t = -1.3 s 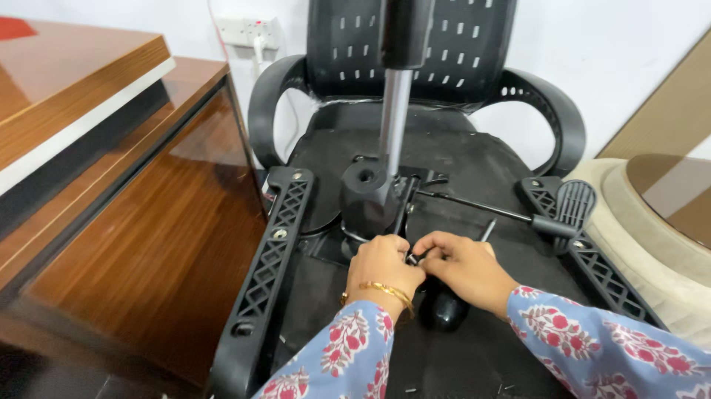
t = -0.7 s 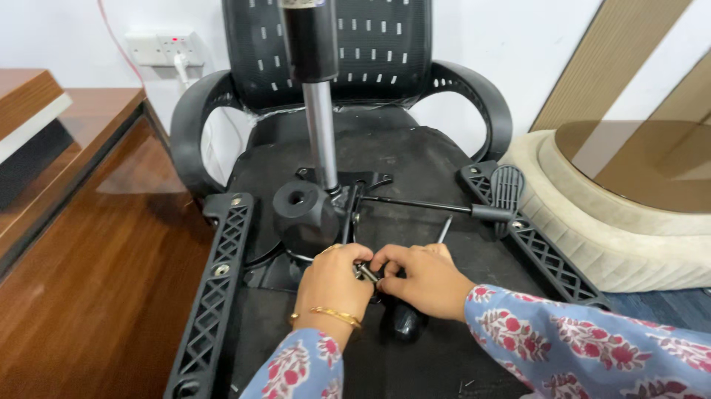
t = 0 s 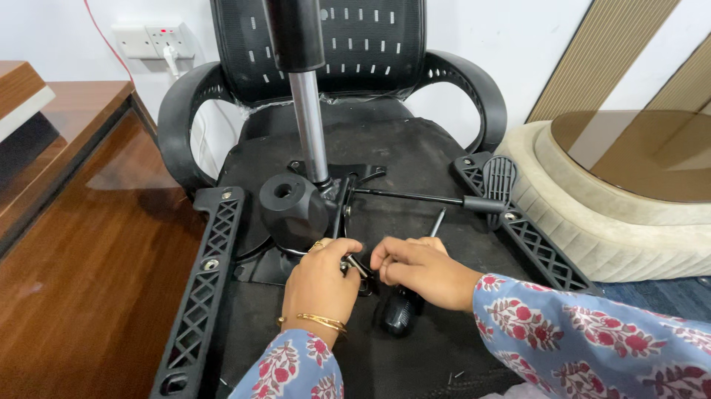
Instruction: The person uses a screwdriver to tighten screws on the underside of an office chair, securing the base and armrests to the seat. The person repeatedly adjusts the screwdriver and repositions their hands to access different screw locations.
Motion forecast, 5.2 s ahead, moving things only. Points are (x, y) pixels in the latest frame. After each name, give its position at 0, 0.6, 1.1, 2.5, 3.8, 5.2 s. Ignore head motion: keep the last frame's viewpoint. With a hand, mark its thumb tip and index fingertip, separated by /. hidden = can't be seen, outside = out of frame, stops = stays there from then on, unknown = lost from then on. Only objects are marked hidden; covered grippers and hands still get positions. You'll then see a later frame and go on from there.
black-handled screwdriver: (407, 297) (409, 292) (416, 174) (511, 79) (521, 90) (501, 97)
left hand: (351, 268)/(355, 248) (367, 261)/(361, 240) (398, 138)/(401, 144) (519, 89)/(501, 73) (457, 196)/(457, 204) (459, 193)/(460, 201)
right hand: (385, 272)/(379, 271) (422, 315)/(394, 296) (416, 207)/(415, 161) (504, 95)/(511, 73) (511, 88)/(529, 73) (491, 95)/(512, 77)

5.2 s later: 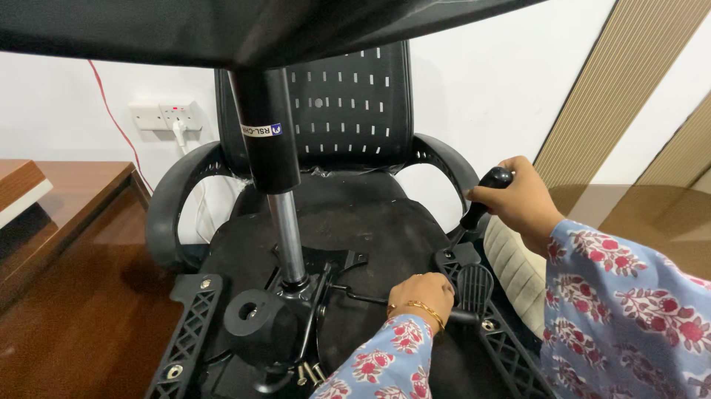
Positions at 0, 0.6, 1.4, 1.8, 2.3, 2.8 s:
black-handled screwdriver: (483, 197) (492, 191) (509, 203) (511, 225) (529, 243) (526, 262)
left hand: (445, 287)/(448, 294) (444, 288)/(452, 298) (445, 288)/(453, 296) (447, 288)/(453, 297) (438, 256)/(441, 240) (448, 250)/(451, 252)
right hand: (473, 195)/(494, 179) (488, 193)/(497, 172) (498, 199)/(503, 199) (499, 224)/(508, 214) (521, 255)/(532, 233) (514, 278)/(523, 253)

